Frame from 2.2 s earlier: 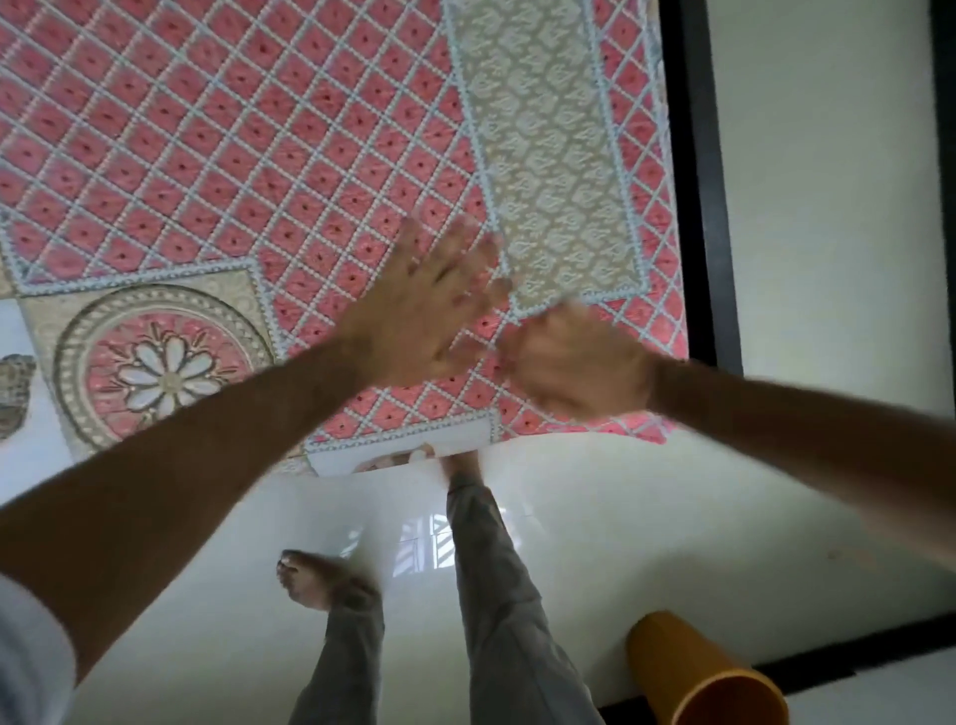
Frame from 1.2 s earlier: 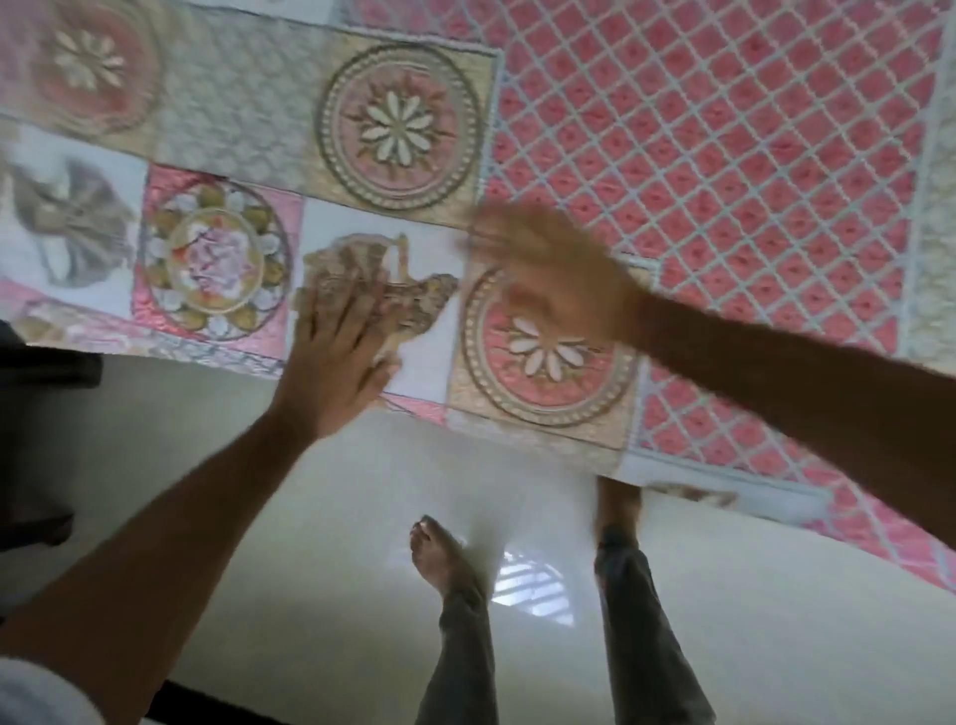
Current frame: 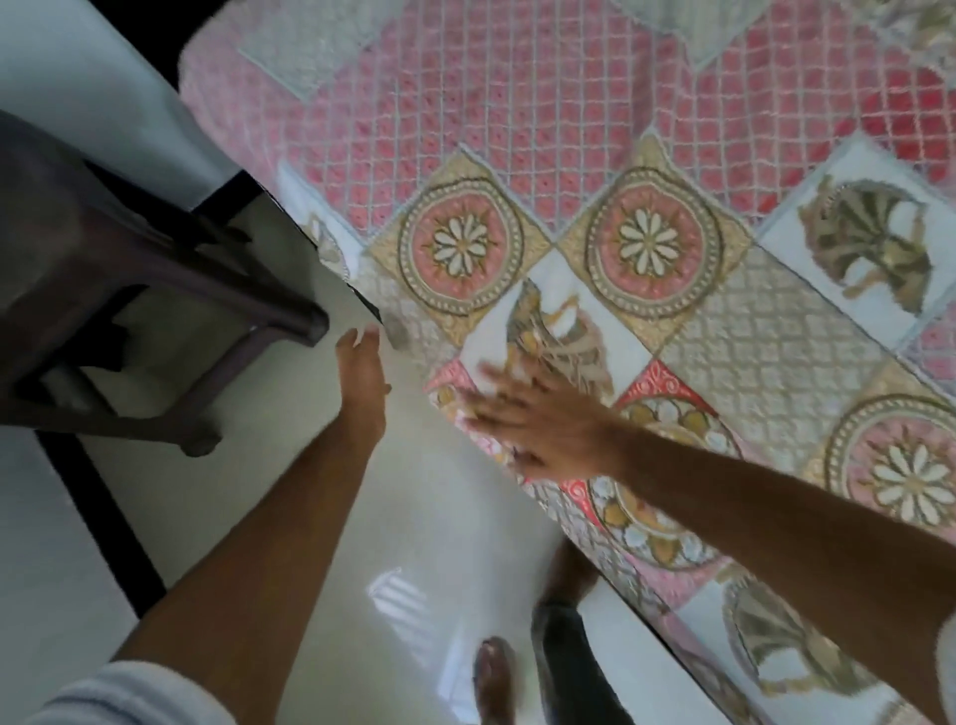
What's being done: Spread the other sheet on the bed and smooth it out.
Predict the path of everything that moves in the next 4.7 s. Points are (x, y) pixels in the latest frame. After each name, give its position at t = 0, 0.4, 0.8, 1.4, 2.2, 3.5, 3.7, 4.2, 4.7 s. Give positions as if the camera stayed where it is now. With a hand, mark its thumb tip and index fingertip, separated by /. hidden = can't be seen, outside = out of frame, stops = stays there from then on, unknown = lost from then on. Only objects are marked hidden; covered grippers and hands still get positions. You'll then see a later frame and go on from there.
pink patterned bedsheet: (657, 284) (587, 190) (543, 165) (613, 161) (658, 155) (611, 170) (600, 198) (610, 196) (591, 132)
left hand: (372, 330)/(362, 330) (338, 223)/(340, 248) (313, 240)/(316, 243) unknown
right hand: (505, 463)/(465, 409) (510, 223)/(519, 177) (397, 281)/(398, 226) (589, 177)/(611, 195) (553, 203)/(571, 208) (402, 261)/(423, 264) (408, 332)/(419, 307) (366, 371)/(367, 368) (423, 204)/(425, 167)

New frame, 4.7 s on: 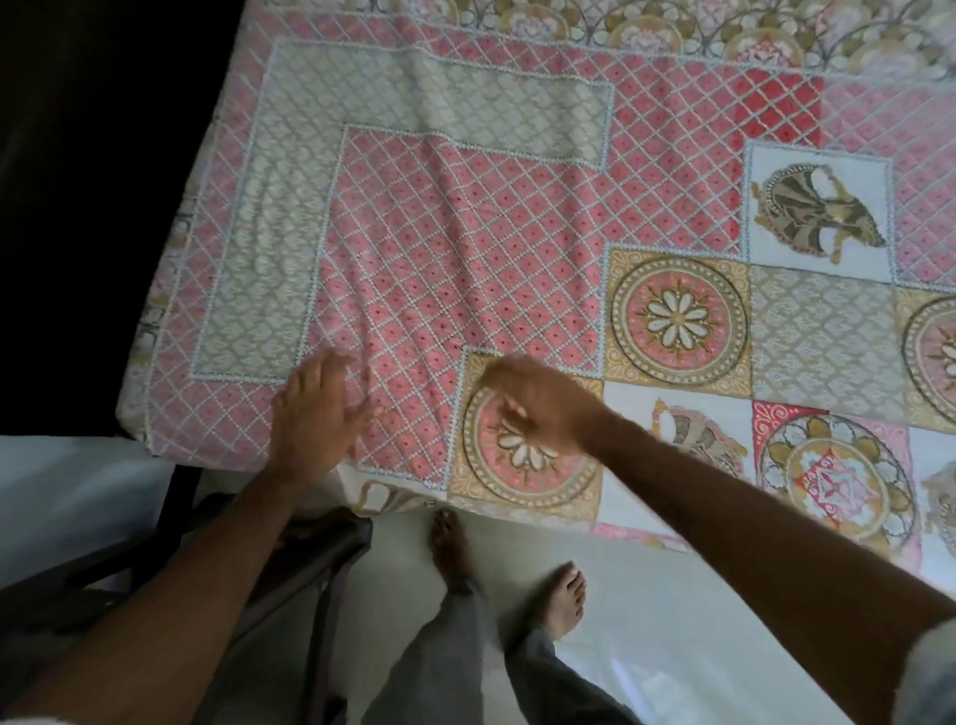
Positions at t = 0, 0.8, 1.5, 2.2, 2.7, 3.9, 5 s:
pink patterned bedsheet: (597, 269) (371, 223) (431, 216) (627, 264) stops
left hand: (376, 408)/(347, 361) (123, 384)/(128, 383) (287, 313)/(297, 278) (719, 357)/(737, 286) outside outside outside
right hand: (501, 412)/(477, 379) (243, 397)/(220, 352) (480, 212)/(515, 175) outside unknown

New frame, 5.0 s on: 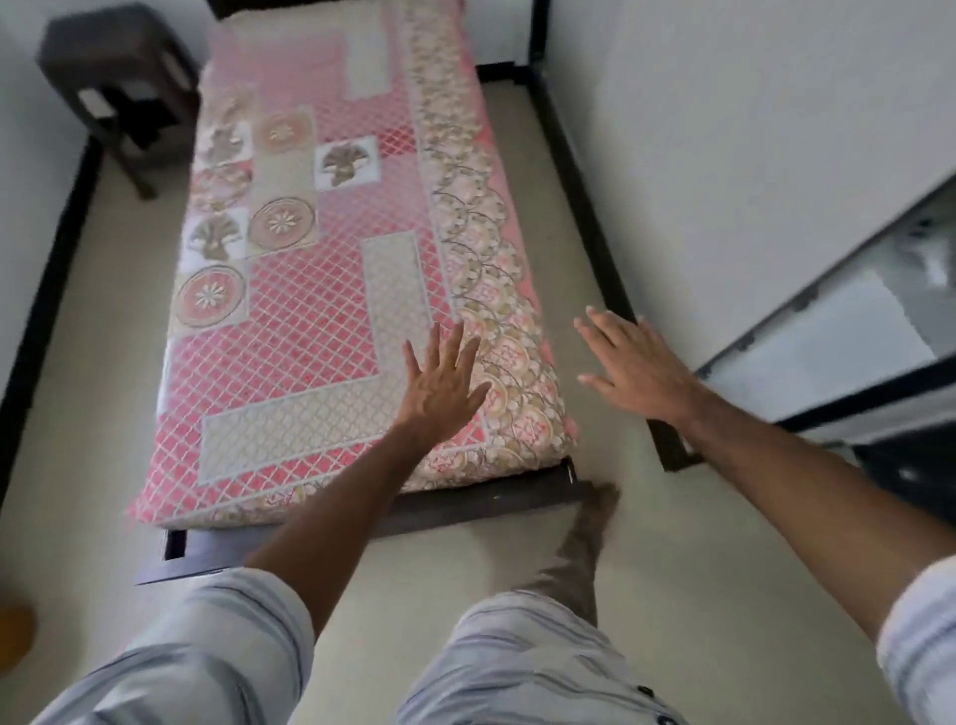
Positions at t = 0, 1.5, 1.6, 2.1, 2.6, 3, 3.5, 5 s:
pink patterned bedsheet: (336, 239) (336, 239) (336, 239) (360, 234) (345, 219) (343, 222) (343, 213) (324, 224)
left hand: (488, 380)/(472, 335) (413, 23)/(386, 26) (403, 10)/(377, 14) (404, 25)/(384, 36) (386, 45)/(366, 49) (341, 36)/(320, 41) (334, 34)/(314, 36) (271, 32)/(250, 35)
right hand: (581, 378)/(584, 320) outside outside (393, 9)/(374, 14) (371, 23)/(351, 16) (331, 14)/(323, 6) (327, 10)/(327, 5) (234, 10)/(238, 13)

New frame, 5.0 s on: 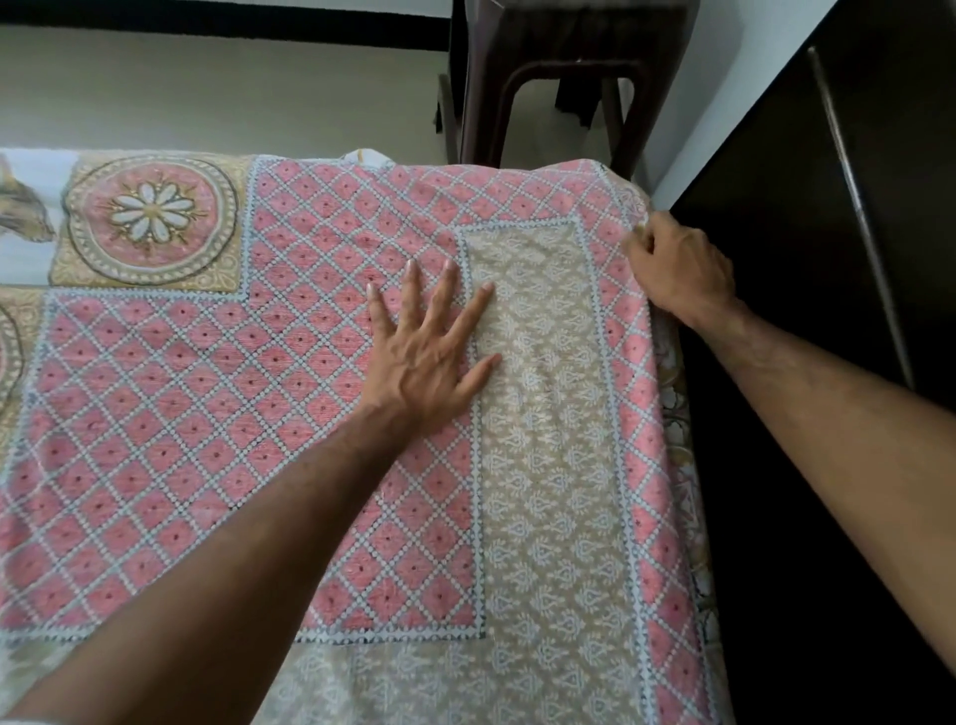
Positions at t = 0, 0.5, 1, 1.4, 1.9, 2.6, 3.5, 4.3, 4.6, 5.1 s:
pink patterned bedsheet: (329, 404) (341, 400) (374, 418) (394, 408) (404, 434) (426, 480) (410, 414) (378, 372) (374, 368) (323, 459)
left hand: (496, 350)/(483, 279) (500, 327)/(488, 258) (506, 331)/(492, 263) (640, 433)/(639, 355) (695, 591)/(679, 466) outside/(721, 608) (633, 321)/(630, 253) (624, 314)/(619, 248) (621, 305)/(610, 236) (174, 417)/(145, 361)
right hand: (629, 229)/(647, 241) (627, 201)/(633, 217) (691, 317)/(693, 339) (693, 428)/(695, 462) (706, 540)/(689, 548) outside (657, 248)/(663, 263) (653, 195)/(648, 205) (665, 229)/(677, 213) (276, 437)/(265, 375)

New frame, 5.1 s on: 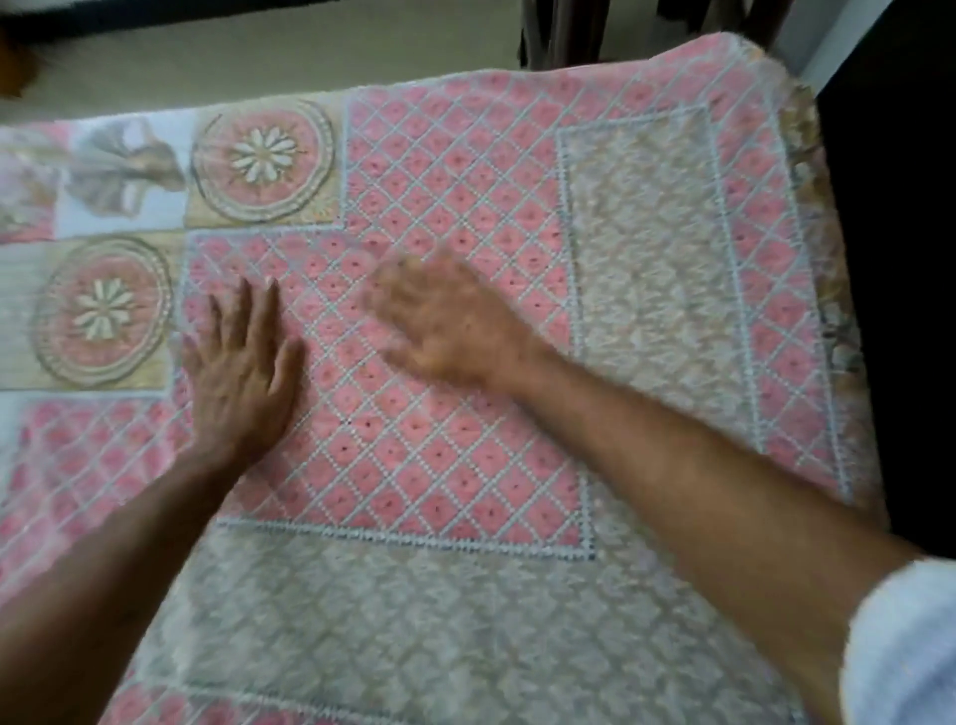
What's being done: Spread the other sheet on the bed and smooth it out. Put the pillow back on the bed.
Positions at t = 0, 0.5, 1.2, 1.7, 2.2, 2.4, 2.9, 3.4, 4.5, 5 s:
pink patterned bedsheet: (418, 404) (407, 408) (366, 467) (93, 484) stops
left hand: (291, 341)/(266, 291) (400, 480)/(373, 395) outside outside unknown
right hand: (379, 358)/(367, 302) (634, 355)/(678, 292) outside outside unknown

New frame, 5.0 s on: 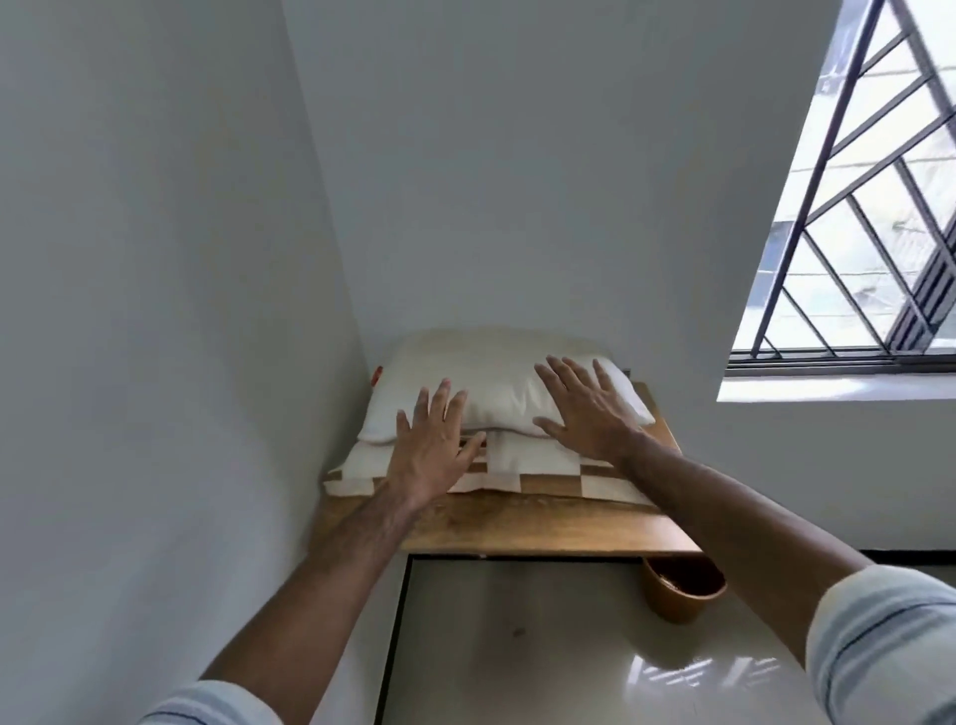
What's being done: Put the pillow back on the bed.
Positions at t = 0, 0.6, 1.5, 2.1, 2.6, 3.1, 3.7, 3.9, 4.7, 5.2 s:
plain white pillow: (500, 383) (500, 391) (681, 325) outside outside outside outside outside hidden hidden
left hand: (481, 433)/(461, 392) (485, 390)/(446, 422) (635, 292)/(606, 286) outside outside outside outside outside unknown
right hand: (537, 421)/(544, 367) (497, 333)/(510, 325) (757, 287)/(764, 282) outside outside outside outside outside unknown

